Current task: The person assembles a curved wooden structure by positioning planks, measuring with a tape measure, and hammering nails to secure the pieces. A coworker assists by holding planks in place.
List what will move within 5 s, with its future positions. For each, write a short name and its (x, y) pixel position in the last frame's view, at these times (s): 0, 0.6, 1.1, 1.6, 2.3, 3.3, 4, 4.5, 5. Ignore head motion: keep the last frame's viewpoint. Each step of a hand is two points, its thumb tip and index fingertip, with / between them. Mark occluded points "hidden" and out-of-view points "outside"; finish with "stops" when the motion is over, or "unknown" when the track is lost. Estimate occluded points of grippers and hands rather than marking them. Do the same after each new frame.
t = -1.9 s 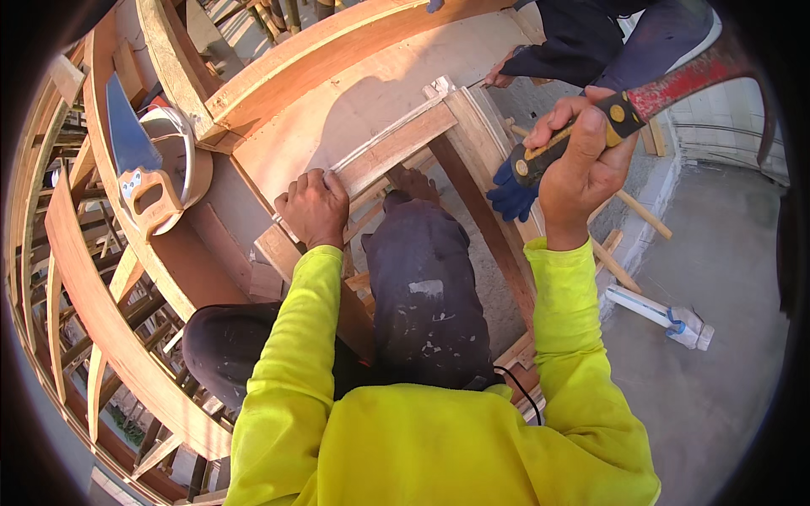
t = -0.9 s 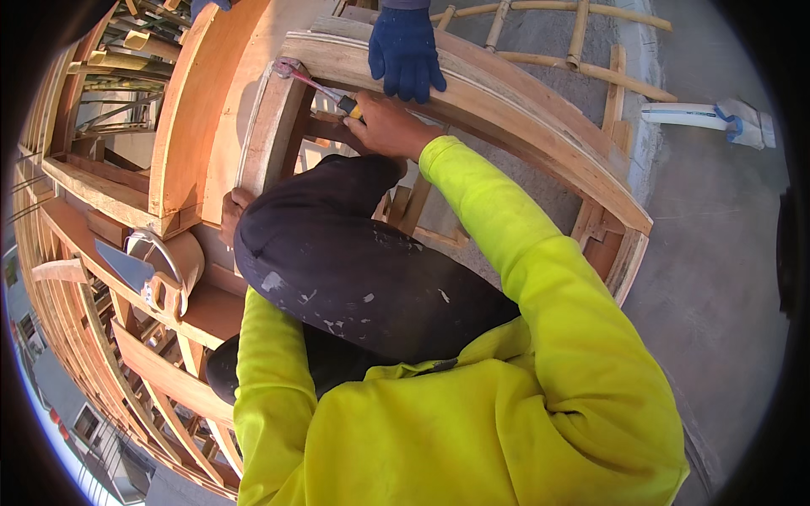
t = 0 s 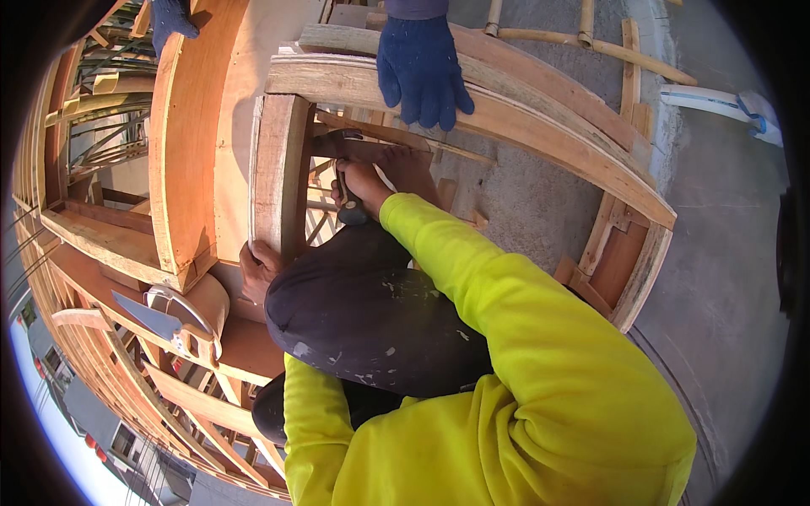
red claw hammer with black and yellow grip: (342, 175) (339, 168) (435, 171) (362, 6) (246, 185) (243, 192) (251, 263) (225, 272) (202, 258)
left hand: (252, 236)/(249, 237) (247, 246)/(252, 245) (256, 320)/(263, 303) (290, 271)/(287, 289) (298, 279)/(285, 303) (298, 279)/(282, 305) (299, 278)/(290, 307) (291, 281)/(286, 307) (291, 166)/(256, 170)
right hand: (335, 163)/(332, 163) (329, 161)/(324, 157) (451, 197)/(436, 162) (450, 99)/(399, 24) (280, 189)/(252, 190) (273, 190)/(253, 187) (282, 256)/(249, 250) (258, 270)/(227, 263) (255, 263)/(225, 253)

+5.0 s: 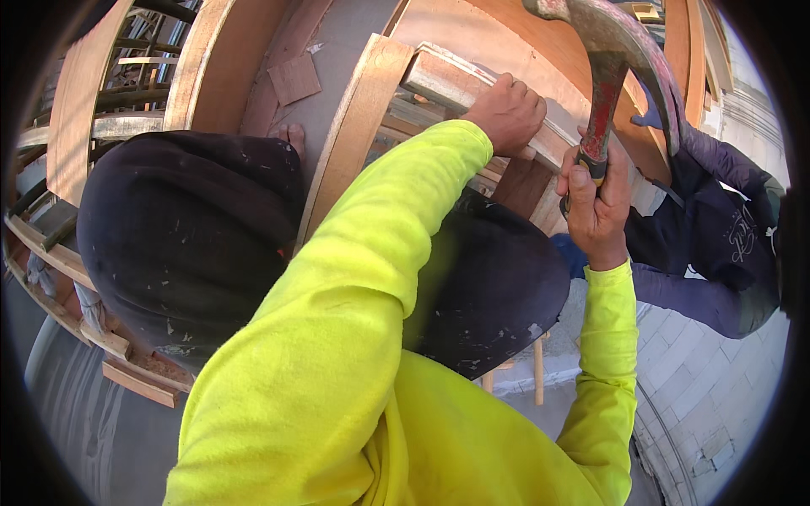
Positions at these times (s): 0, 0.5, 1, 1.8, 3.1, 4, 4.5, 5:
red claw hammer with black and yellow grip: (600, 120) (636, 122) (693, 167) (492, 82) (656, 35) (505, 75) (552, 33) (578, 78)
left hand: (524, 141)/(537, 110) (529, 129)/(529, 112) (519, 143)/(523, 108) (523, 142)/(523, 126) (521, 136)/(520, 117) (525, 141)/(528, 114) (517, 142)/(519, 111) (523, 145)/(527, 116)
right hand: (565, 163)/(577, 127) (549, 143)/(557, 112) (642, 180)/(637, 145) (522, 128)/(529, 105) (578, 81)/(583, 65) (530, 110)/(541, 100) (544, 77)/(560, 71) (557, 102)/(564, 93)

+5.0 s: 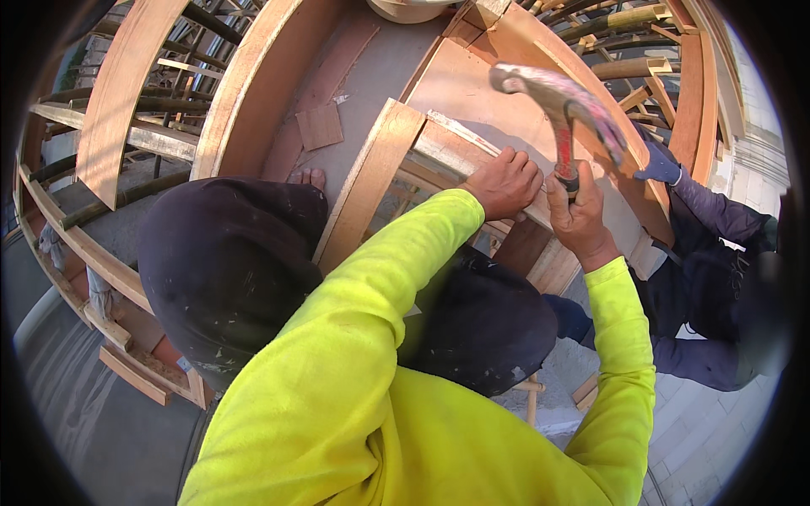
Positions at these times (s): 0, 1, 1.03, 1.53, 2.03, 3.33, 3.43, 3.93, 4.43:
red claw hammer with black and yellow grip: (564, 149) (570, 303) (563, 299) (548, 255) (450, 378) (454, 407) (457, 404) (466, 392) (462, 397)
left hand: (518, 207)/(523, 180) (482, 193)/(497, 147) (479, 193)/(493, 148) (481, 181)/(485, 141) (462, 167)/(491, 123) (408, 123)/(423, 84) (414, 120)/(428, 79) (420, 114)/(432, 66) (418, 119)/(432, 75)
right hand: (542, 174)/(550, 164) (546, 326)/(549, 319) (545, 324)/(549, 316) (530, 286)/(535, 283) (429, 386)/(439, 388) (440, 392)/(441, 397) (443, 390)/(446, 395) (450, 387)/(457, 390) (446, 387)/(453, 390)

